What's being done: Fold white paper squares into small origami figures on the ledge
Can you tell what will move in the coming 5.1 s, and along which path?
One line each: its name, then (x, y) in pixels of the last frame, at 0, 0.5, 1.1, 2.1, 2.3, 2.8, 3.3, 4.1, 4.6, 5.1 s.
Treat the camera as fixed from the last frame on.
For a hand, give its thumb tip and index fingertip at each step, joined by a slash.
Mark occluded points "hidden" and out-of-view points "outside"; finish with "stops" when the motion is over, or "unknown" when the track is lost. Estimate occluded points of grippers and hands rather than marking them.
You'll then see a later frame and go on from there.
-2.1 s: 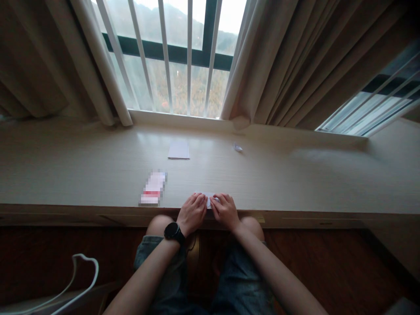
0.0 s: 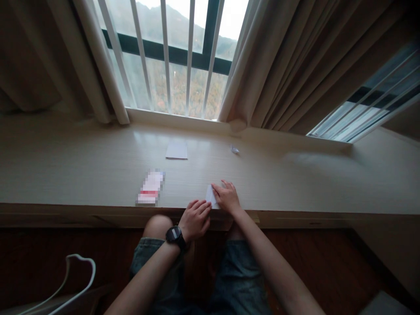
folded white origami paper: (211, 196) (211, 195) (212, 195) (214, 198) (214, 198) (211, 200) (205, 197) (205, 201) stops
left hand: (210, 219)/(216, 208) (209, 217)/(215, 207) (209, 215)/(215, 206) (206, 214)/(213, 206) (205, 215)/(212, 206) (196, 211)/(203, 198) (200, 195)/(197, 193) (196, 197)/(200, 196) (199, 198)/(201, 194) (199, 198)/(201, 196)
right hand: (215, 191)/(212, 185) (212, 195)/(212, 196) (213, 185)/(215, 186) (213, 206)/(214, 206) (211, 213)/(211, 207) (215, 214)/(208, 210) (211, 197)/(214, 196) (212, 197)/(209, 195) (214, 196)/(213, 194) (217, 197)/(209, 193)

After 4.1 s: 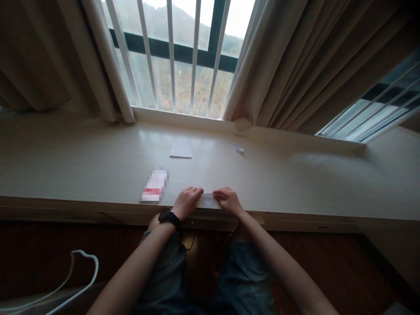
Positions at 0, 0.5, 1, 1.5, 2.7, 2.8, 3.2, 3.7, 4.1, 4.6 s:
left hand: (199, 196)/(204, 195) (202, 197)/(204, 193) (203, 197)/(204, 195) (204, 198)/(206, 197) (204, 206)/(208, 200) (204, 205)/(208, 200) (204, 203)/(206, 199) (206, 197)/(206, 194) stops
right hand: (216, 196)/(212, 194) (218, 195)/(216, 194) (221, 196)/(213, 192) (221, 201)/(211, 196) (219, 207)/(213, 201) (218, 202)/(215, 200) (216, 200)/(217, 200) (219, 194)/(218, 195) stops

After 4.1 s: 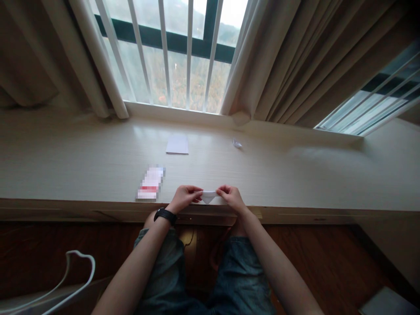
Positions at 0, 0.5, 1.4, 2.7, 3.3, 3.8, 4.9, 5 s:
folded white origami paper: (209, 196) (207, 198) (209, 201) (208, 198) (213, 200) (217, 189) (196, 186) (196, 186)
left hand: (204, 193)/(204, 191) (203, 193)/(203, 194) (208, 195)/(205, 197) (205, 192)/(201, 196) (206, 193)/(202, 197) (199, 186)/(197, 191) stops
right hand: (216, 190)/(217, 193) (213, 191)/(212, 192) (212, 196)/(212, 200) (225, 190)/(226, 196) (221, 193)/(222, 198) (227, 187)/(226, 191) (206, 189)/(205, 191) (203, 188)/(201, 188)

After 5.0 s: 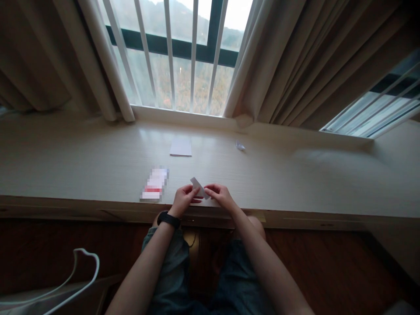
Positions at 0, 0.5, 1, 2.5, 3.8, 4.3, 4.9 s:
folded white origami paper: (199, 188) (197, 190) (202, 193) (205, 181) (204, 183) (205, 183) (208, 187)
left hand: (200, 188)/(201, 191) (195, 187)/(197, 190) (199, 190)/(199, 189) (208, 181)/(205, 182) (207, 183)/(205, 184) (207, 184)/(205, 184) (205, 186)/(204, 181)
right hand: (206, 190)/(204, 190) (209, 199)/(208, 200) (207, 193)/(206, 195) (205, 186)/(205, 184) (207, 187)/(205, 187) (207, 188)/(205, 186) (211, 187)/(210, 182)

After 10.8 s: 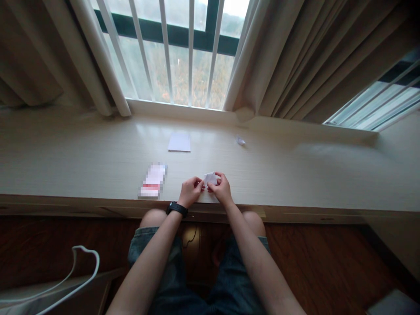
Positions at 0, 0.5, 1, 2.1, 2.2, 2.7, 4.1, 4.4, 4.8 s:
folded white origami paper: (210, 179) (211, 180) (211, 180) (208, 182) (208, 182) (206, 183) (207, 191) stops
left hand: (204, 182)/(204, 185) (205, 181)/(205, 182) (207, 183)/(208, 181) (208, 185)/(205, 181) (208, 185)/(206, 180) (204, 181)/(203, 175) (202, 202)/(208, 192) stops
right hand: (208, 183)/(214, 174) (208, 183)/(211, 175) (209, 185)/(212, 179) (211, 181)/(211, 180) (211, 179)/(211, 180) (212, 178)/(212, 183) (212, 197)/(208, 186) (214, 193)/(211, 184) (210, 189)/(205, 182)

